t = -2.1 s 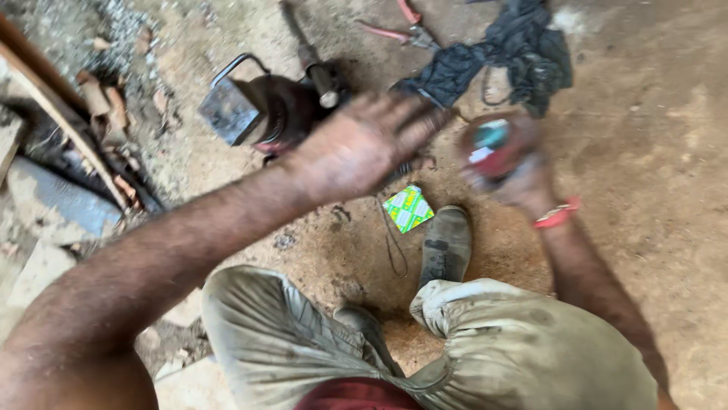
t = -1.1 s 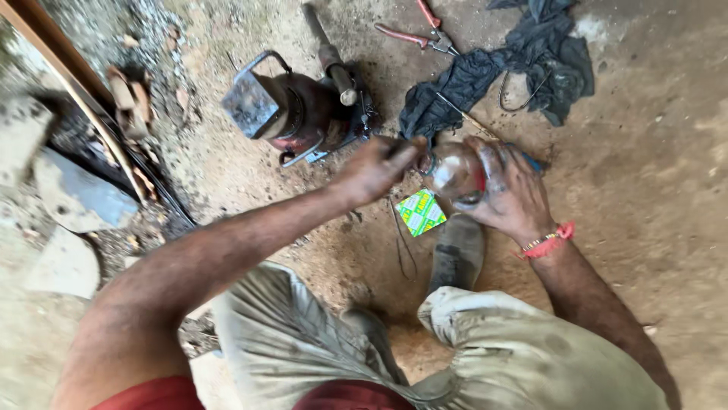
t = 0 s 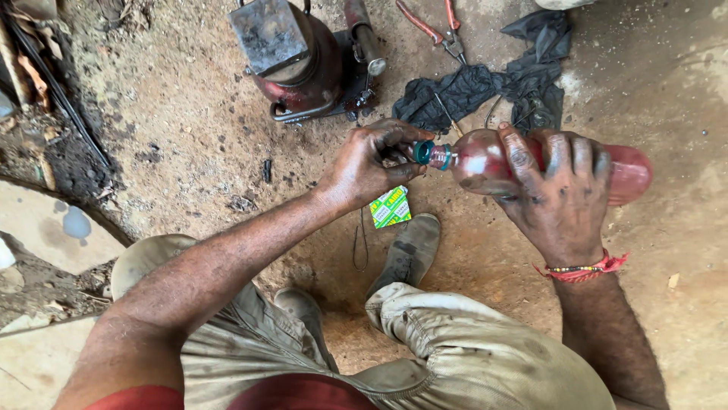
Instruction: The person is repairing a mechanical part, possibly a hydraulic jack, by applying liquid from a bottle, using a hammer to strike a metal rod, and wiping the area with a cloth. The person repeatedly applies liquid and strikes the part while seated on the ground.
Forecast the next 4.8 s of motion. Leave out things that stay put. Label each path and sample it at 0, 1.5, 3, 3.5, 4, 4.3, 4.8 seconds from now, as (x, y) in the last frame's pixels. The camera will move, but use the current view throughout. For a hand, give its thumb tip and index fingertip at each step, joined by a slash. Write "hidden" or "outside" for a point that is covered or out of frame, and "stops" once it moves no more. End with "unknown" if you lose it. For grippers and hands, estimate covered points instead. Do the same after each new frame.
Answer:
plastic bottle of red liquid: (535, 166) (550, 164) (563, 200) (546, 208) (443, 198) (429, 192) (401, 202)
teal bottle cap: (422, 151) (425, 155) hidden (396, 122) (436, 172) (433, 184) hidden
left hand: (422, 172)/(429, 141) (431, 177)/(436, 144) (362, 65)/(336, 64) (390, 137)/(379, 120) (399, 193)/(411, 161) (394, 204)/(406, 170) (346, 207)/(361, 193)
right hand: (488, 189)/(503, 129) (500, 186)/(509, 133) (533, 205)/(598, 195) (514, 211)/(581, 199) (430, 222)/(462, 167) (412, 219)/(444, 157) (387, 226)/(411, 166)

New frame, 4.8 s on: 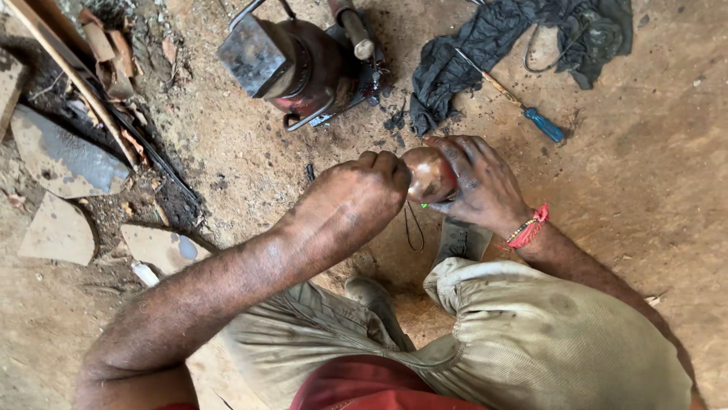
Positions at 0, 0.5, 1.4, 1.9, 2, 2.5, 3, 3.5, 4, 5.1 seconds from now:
plastic bottle of red liquid: (430, 175) (474, 181) (546, 135) outside outside outside stops
metal jack handle rod: (348, 17) (348, 17) (348, 17) (348, 17) (348, 17) (348, 17) (348, 17) (348, 17) (348, 17) (341, 1)
left hand: (369, 194)/(381, 177) (415, 192)/(465, 169) (497, 131)/(548, 96) (305, 29)/outside (303, 28)/(285, 5) (312, 14)/(295, 16) outside/(310, 16) outside/(317, 14) (336, 5)/(323, 13) (323, 21)/(316, 33)
right hand: (423, 203)/(431, 136) (451, 211)/(455, 145) (509, 165)/(551, 89) unknown

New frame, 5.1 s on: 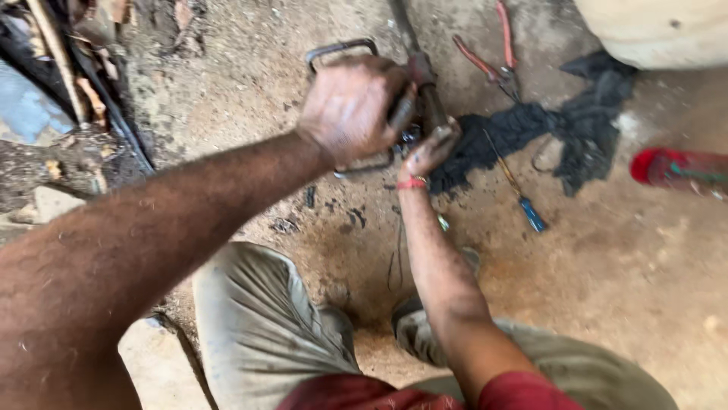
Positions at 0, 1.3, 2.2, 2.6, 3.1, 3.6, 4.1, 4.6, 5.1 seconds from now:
metal jack handle rod: (420, 71) (420, 91) (426, 96) (423, 104) (411, 94) (409, 90) (422, 108) (411, 105) (403, 88)
left hand: (408, 91)/(389, 92) (420, 84)/(399, 79) (420, 83)/(390, 84) (402, 80)/(370, 93) (369, 78)/(341, 84) (374, 79)/(350, 79) (374, 72)/(348, 81) (375, 76)/(351, 80) (368, 75)/(342, 84)
right hand: (460, 114)/(457, 102) (426, 161)/(428, 166) (445, 178)/(451, 184) (421, 182)/(421, 193) (394, 184)/(394, 199) (394, 196)/(396, 201) (397, 201)/(399, 218) (394, 194)/(398, 213) (384, 195)/(393, 192)

